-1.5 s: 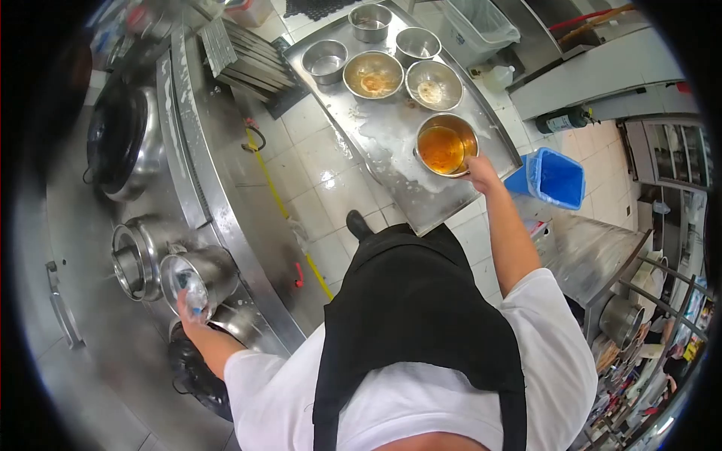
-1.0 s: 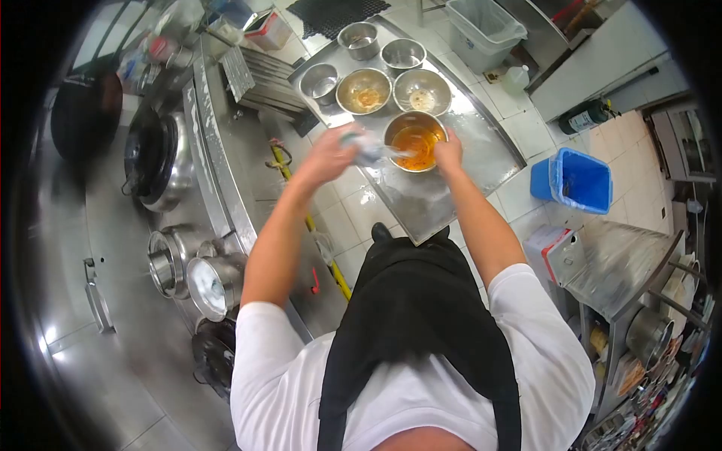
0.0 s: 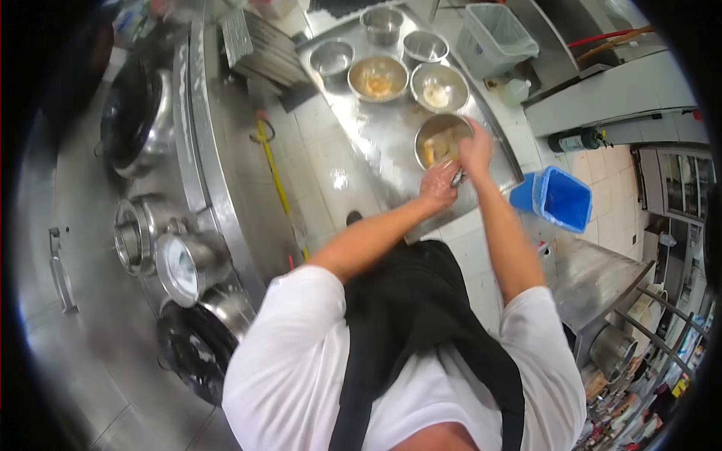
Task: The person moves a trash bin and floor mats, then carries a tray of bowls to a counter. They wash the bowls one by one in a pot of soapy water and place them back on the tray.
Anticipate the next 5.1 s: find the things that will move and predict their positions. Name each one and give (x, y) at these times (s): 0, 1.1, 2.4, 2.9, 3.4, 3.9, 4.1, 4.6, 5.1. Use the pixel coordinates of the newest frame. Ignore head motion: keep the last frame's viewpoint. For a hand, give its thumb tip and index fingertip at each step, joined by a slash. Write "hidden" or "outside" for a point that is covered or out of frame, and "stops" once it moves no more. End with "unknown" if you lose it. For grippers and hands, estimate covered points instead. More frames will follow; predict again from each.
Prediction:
straight-sided steel pot: (444, 143) (432, 150) (462, 155) (453, 143) (440, 138) (445, 143) (441, 135) (456, 147) (443, 155)
green and blue scouring sponge: (456, 177) (186, 254) (449, 161) (464, 174) (456, 166) (449, 158) (450, 159) (452, 161) (448, 143)
left hand: (447, 178)/(457, 165) (188, 250)/(184, 250) (453, 174)/(461, 171) (459, 182)/(463, 169) (462, 156)/(460, 153) (446, 171)/(454, 152) (452, 173)/(457, 156) (453, 173)/(458, 160) (440, 156)/(438, 153)
right hand: (469, 134)/(467, 115) (451, 173)/(445, 169) (482, 146)/(475, 129) (477, 145)/(478, 123) (461, 130)/(447, 112) (458, 118)/(440, 106) (465, 126)/(448, 106) (479, 140)/(469, 115) (463, 157)/(465, 135)

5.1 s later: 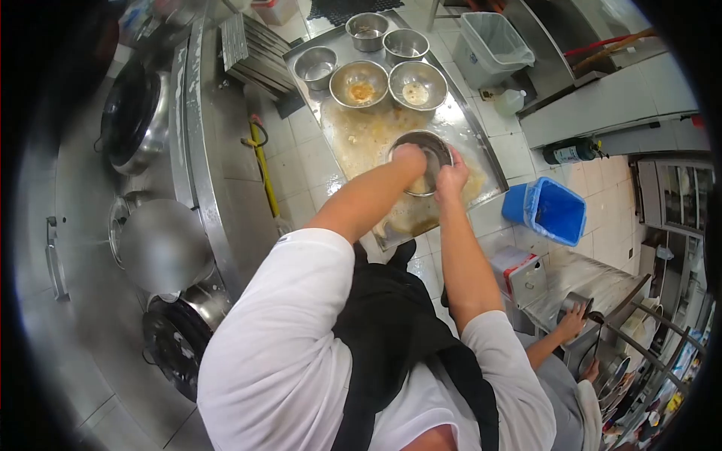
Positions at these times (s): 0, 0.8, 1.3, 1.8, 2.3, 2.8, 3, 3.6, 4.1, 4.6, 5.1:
straight-sided steel pot: (422, 162) (422, 137) (432, 112) (438, 128) (452, 128) (450, 137) (472, 101) (340, 91) (161, 193) (159, 179) (159, 179)
green and blue scouring sponge: (426, 149) (412, 110) (432, 101) (454, 91) (430, 114) (484, 95) (440, 142) (299, 157) (171, 265) stops
left hand: (420, 163)/(418, 160) (419, 121)/(413, 105) (405, 89)/(424, 98) (461, 87)/(449, 86) (430, 105)/(420, 105) (485, 95)/(477, 95) (448, 88)/(469, 86) (269, 134)/(280, 123) (143, 197)/(140, 195) (132, 233)/(131, 237) (114, 236)/(116, 240)
right hand: (442, 164)/(445, 142) (432, 134)/(428, 138) (488, 122)/(471, 114) (468, 126)/(459, 120) (505, 138)/(487, 128) (509, 114)/(491, 121) (531, 120)/(509, 103) (378, 135)/(373, 137) (354, 175)/(357, 169) (338, 177)/(344, 170) (371, 187)/(377, 184)

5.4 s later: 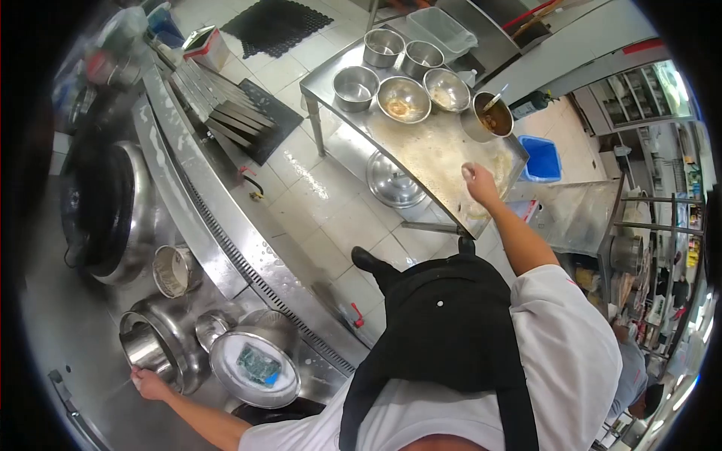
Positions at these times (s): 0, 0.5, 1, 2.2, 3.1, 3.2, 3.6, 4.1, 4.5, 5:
deep steel pot: (147, 350) (207, 286) (530, 150) (518, 68) (151, 368) (148, 369) (140, 377) (139, 366) (153, 359) (150, 392)
left hand: (134, 368)/(134, 367) (186, 347)/(187, 341) (516, 154)/(523, 156) (527, 115)/(524, 107) (146, 376)/(144, 379) (159, 367)/(154, 369) (147, 391)/(153, 384) (153, 373)/(142, 382) (156, 371)/(157, 365) (172, 400)/(167, 389)
right hand: (465, 168)/(465, 165) (449, 92)/(442, 94) (465, 102)/(459, 104) (470, 107)/(469, 104) (434, 158)/(433, 147) (426, 144)/(425, 139) (419, 150)/(419, 145) (458, 175)/(460, 169) (459, 171)/(460, 164) (457, 169)/(457, 162)

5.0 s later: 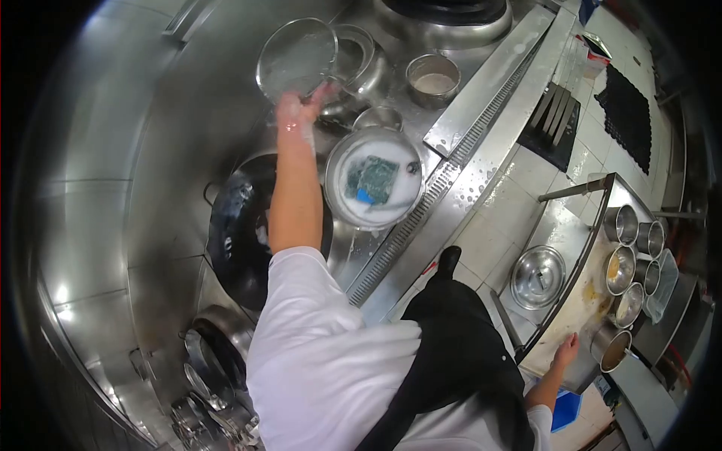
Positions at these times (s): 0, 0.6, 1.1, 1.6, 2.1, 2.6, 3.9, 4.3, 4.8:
green and blue scouring sponge: (375, 180) (375, 180) (375, 180) (375, 180) (466, 215) (592, 278) (604, 350) (630, 318) (624, 386)
deep steel pot: (299, 61) (324, 79) (319, 70) (322, 63) stops
steel bowl with orange residue: (619, 269) (619, 269) (619, 269) (619, 269) (610, 274) (598, 321) (618, 354) (633, 345) (621, 377)
left hand: (301, 87)/(308, 80) (333, 111)/(326, 96) (319, 94)/(323, 88) (363, 128)/(348, 110) (372, 178)/(369, 164) (581, 293)/(592, 273) (607, 362)/(615, 354) (637, 327)/(639, 317) (627, 389)/(636, 382)
right hand: (572, 333)/(575, 331) (571, 340)/(572, 337) (569, 337)/(570, 335) (605, 313)/(597, 307) (599, 281)/(600, 273) (592, 329)/(599, 319) (627, 354)/(624, 343) (630, 365)/(635, 356) (620, 372)/(619, 363)

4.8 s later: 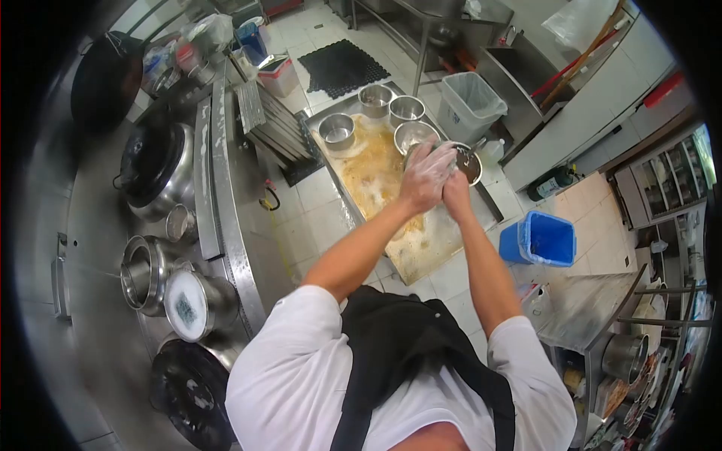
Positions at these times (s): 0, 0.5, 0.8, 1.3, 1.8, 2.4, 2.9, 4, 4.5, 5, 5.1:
green and blue scouring sponge: (442, 161) (424, 158) (415, 156) (436, 182) (456, 208) (438, 212) (364, 222) hidden hidden (166, 293) (169, 254)
steel bowl with orange residue: (434, 166) (439, 172) (449, 169) (446, 177) (450, 191) (431, 210) (360, 210) hidden hidden (379, 135) (379, 135)
steel bowl with white residue: (415, 136) (415, 136) (415, 136) (415, 136) (415, 136) (415, 136) (415, 136) (387, 160) (391, 156) (398, 129) (395, 137)
left hand: (444, 156)/(446, 141) (400, 159)/(410, 159) (423, 156)/(428, 151) (427, 134)/(431, 145) (463, 211)/(459, 201) (434, 216)/(433, 210) (364, 241)/(368, 224) (200, 306)/(197, 303) (193, 306)/(189, 304) (153, 289)/(163, 278) (154, 247)/(171, 236)
right hand: (447, 165)/(440, 165) (473, 173)/(459, 164) (480, 157)/(466, 155) (480, 159)/(464, 159) (460, 189)/(458, 184) (445, 216)/(449, 195) (382, 199)/(375, 197) (403, 160)/(416, 165) (405, 157)/(416, 157) (409, 131)/(410, 118) (406, 142)/(408, 134)

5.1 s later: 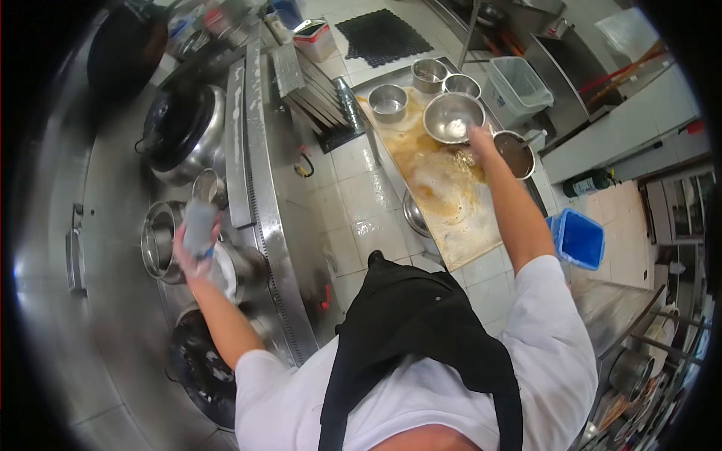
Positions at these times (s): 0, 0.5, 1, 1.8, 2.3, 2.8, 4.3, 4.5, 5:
green and blue scouring sponge: (200, 228) (470, 96) (489, 72) (209, 273) (451, 154) (475, 151) (459, 128) (485, 130) (481, 133)
steel bowl with white residue: (453, 117) (459, 123) (466, 128) (445, 132) (467, 152) (483, 165) (477, 162) (496, 164) (491, 160)
left hand: (182, 221)/(202, 207) (479, 93)/(470, 79) (488, 71)/(490, 69) (193, 252)/(202, 243) (451, 164)/(460, 158) (482, 152)/(478, 148) (469, 113)/(476, 121) (504, 131)/(507, 126) (484, 125)/(488, 138)
right hand: (466, 125)/(468, 117) (460, 141)/(448, 125) (481, 126)/(472, 108) (457, 144)/(461, 132) (480, 152)/(477, 151) (498, 153)/(482, 150) (505, 150)/(503, 142) (521, 142)/(509, 145) (503, 162)/(506, 148)

